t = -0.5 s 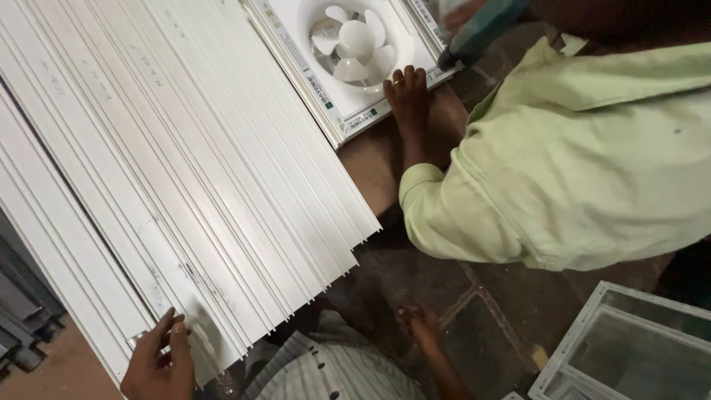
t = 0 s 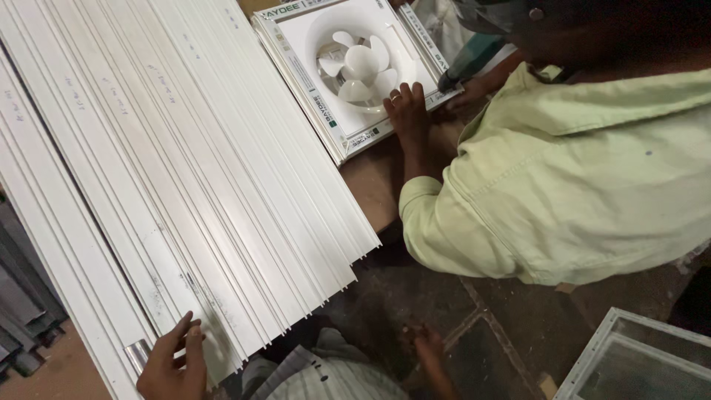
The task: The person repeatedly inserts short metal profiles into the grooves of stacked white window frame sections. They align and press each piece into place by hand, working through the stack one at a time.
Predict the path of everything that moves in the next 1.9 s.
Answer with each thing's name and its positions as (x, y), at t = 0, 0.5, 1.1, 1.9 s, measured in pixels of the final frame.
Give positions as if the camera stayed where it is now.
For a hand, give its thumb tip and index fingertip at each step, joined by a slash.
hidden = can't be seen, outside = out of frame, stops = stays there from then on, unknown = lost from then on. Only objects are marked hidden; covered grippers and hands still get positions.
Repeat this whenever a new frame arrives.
left hand: (194, 331)/(188, 318) (203, 324)/(198, 312) (200, 326)/(194, 315) (211, 301)/(202, 292)

